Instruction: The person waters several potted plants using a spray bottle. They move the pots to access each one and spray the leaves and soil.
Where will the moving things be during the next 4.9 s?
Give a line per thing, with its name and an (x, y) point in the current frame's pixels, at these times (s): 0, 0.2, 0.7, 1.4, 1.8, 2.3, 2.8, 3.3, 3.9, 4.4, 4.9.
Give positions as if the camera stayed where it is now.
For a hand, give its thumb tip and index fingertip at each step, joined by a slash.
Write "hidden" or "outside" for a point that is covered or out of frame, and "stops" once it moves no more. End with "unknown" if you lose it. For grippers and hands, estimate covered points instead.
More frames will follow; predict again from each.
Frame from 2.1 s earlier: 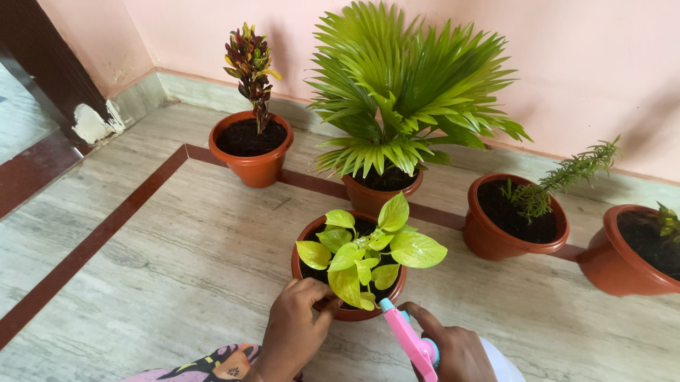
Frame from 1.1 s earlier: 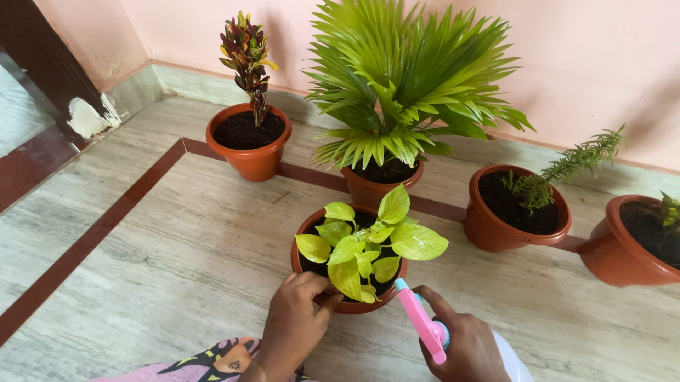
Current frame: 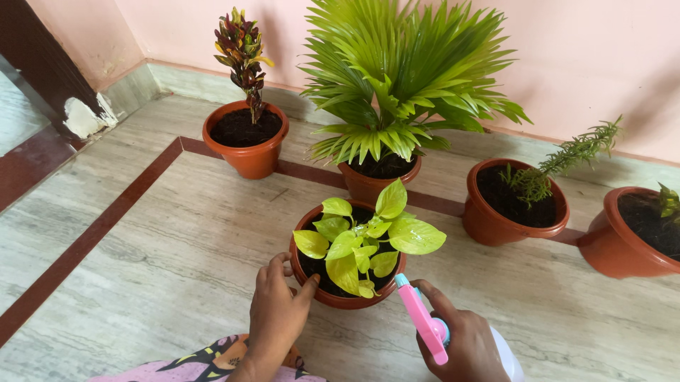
white spray bottle with pink and blue trigger head: (435, 333) (433, 340) (417, 338) (382, 330) (396, 330) (416, 314) (412, 308) (426, 304) (446, 297) (456, 299) (446, 311)
left hand: (317, 278)/(288, 254) (316, 280)/(286, 255) (318, 279)/(289, 254) (319, 281)/(290, 254) (317, 282)/(287, 257) (312, 267)/(297, 242) (320, 269)/(307, 247) stops
right hand: (421, 328)/(414, 275) (413, 333)/(410, 279) (402, 335)/(397, 278) (377, 337)/(367, 274) (385, 334)/(383, 280) (397, 312)/(401, 257) (397, 309)/(403, 252) (406, 303)/(414, 249) (422, 293)/(436, 250) (434, 294)/(447, 259) (425, 307)/(431, 263)

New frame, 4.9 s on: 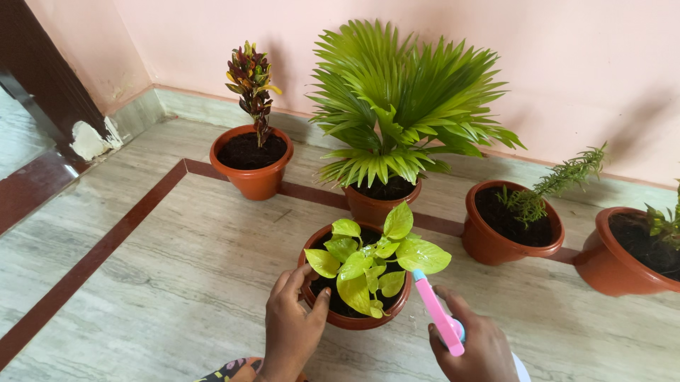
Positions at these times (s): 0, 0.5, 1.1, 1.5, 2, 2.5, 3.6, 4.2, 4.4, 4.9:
white spray bottle with pink and blue trigger head: (452, 330) (442, 334) (437, 345) (424, 366) (401, 364) (408, 360) (426, 353) (428, 346) (432, 343) (434, 345)
left hand: (327, 291)/(314, 264) (320, 290)/(308, 266) (315, 295)/(306, 274) (311, 288)/(302, 290) (314, 298)/(309, 280) (326, 298)/(294, 277) (314, 291)/(296, 272) (319, 293)/(299, 277) (329, 301)/(306, 283) (327, 301)/(310, 279)
right hand: (431, 326)/(435, 282) (423, 332)/(429, 284) (420, 348)/(414, 293) (417, 369)/(394, 308) (404, 374)/(383, 314) (406, 366)/(391, 309) (416, 360)/(405, 306) (420, 354)/(413, 307) (423, 350)/(416, 303) (425, 351)/(417, 301)

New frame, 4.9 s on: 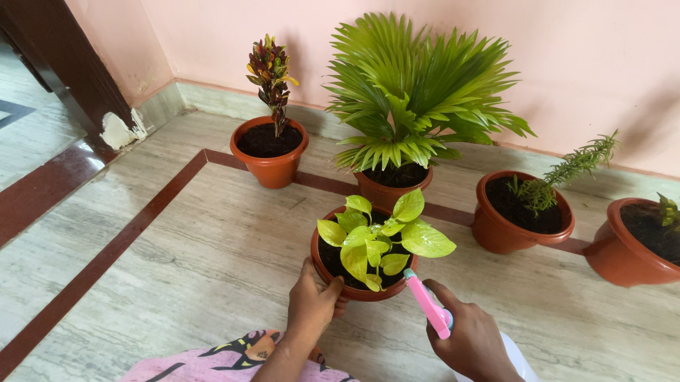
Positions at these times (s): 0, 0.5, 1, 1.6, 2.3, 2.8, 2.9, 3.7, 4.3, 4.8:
left hand: (341, 277)/(324, 258) (322, 272)/(286, 247) (325, 273)/(304, 254) (331, 278)/(307, 255) (336, 280)/(310, 256) (336, 280)/(311, 255) (336, 280)/(310, 255) (336, 278)/(311, 252) (324, 272)/(309, 246) (326, 274)/(304, 254)

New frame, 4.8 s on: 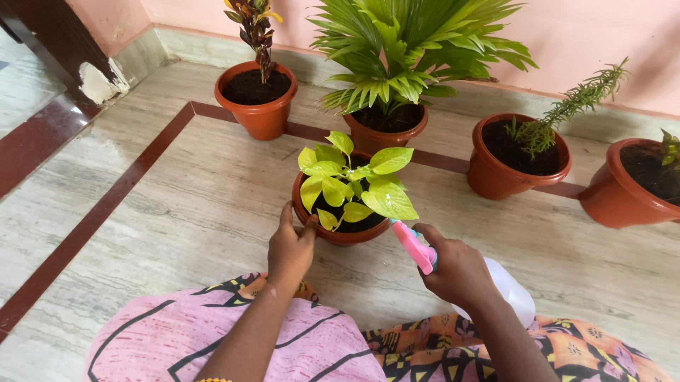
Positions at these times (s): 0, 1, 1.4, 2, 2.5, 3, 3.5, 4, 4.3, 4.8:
white spray bottle with pink and blue trigger head: (426, 257) (424, 256) (422, 255) (419, 253) (419, 250) (414, 253) (411, 252) (406, 253) stops
left hand: (315, 218)/(294, 201) (309, 216)/(293, 198) (302, 222)/(292, 204) (342, 228)/(286, 211) (330, 229)/(287, 209) (311, 218)/(291, 203) (302, 212)/(287, 200) (300, 212)/(284, 202) (300, 210)/(284, 199) (316, 227)/(288, 209)
right hand: (423, 264)/(417, 227) (423, 264)/(413, 222) (422, 263)/(412, 224) (419, 260)/(411, 219) (418, 255)/(409, 214) (413, 258)/(403, 215) (411, 258)/(401, 216) (405, 260)/(396, 217) (404, 261)/(394, 220) (404, 259)/(398, 212)

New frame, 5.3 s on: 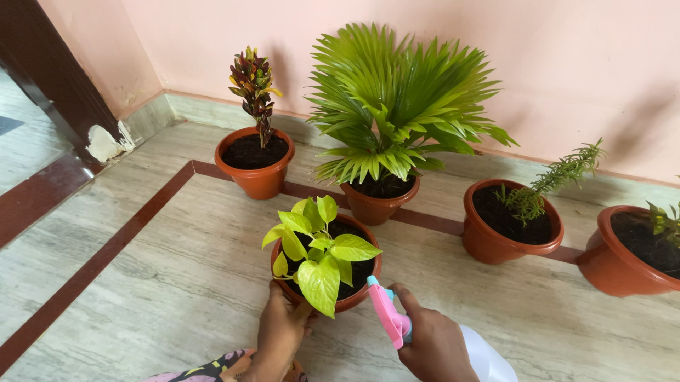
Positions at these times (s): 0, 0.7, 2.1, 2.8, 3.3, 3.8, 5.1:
left hand: (315, 293)/(297, 284) (305, 289)/(283, 266) (304, 291)/(288, 285) (304, 288)/(289, 272) (298, 289)/(296, 277) (305, 292)/(299, 293) (301, 290)/(293, 286)

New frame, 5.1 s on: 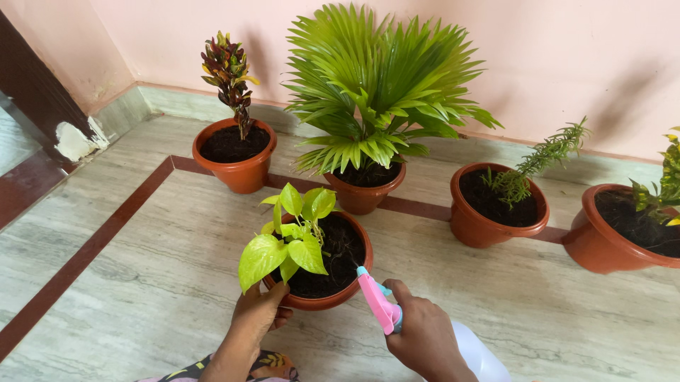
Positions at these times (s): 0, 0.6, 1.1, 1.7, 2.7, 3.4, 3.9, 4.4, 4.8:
left hand: (285, 285)/(278, 280) (299, 291)/(281, 285) (291, 287)/(263, 271) (287, 284)/(271, 264) (300, 293)/(268, 282) (290, 285)/(259, 263) (289, 285)/(266, 262) (293, 287)/(243, 271) (299, 294)/(261, 273)

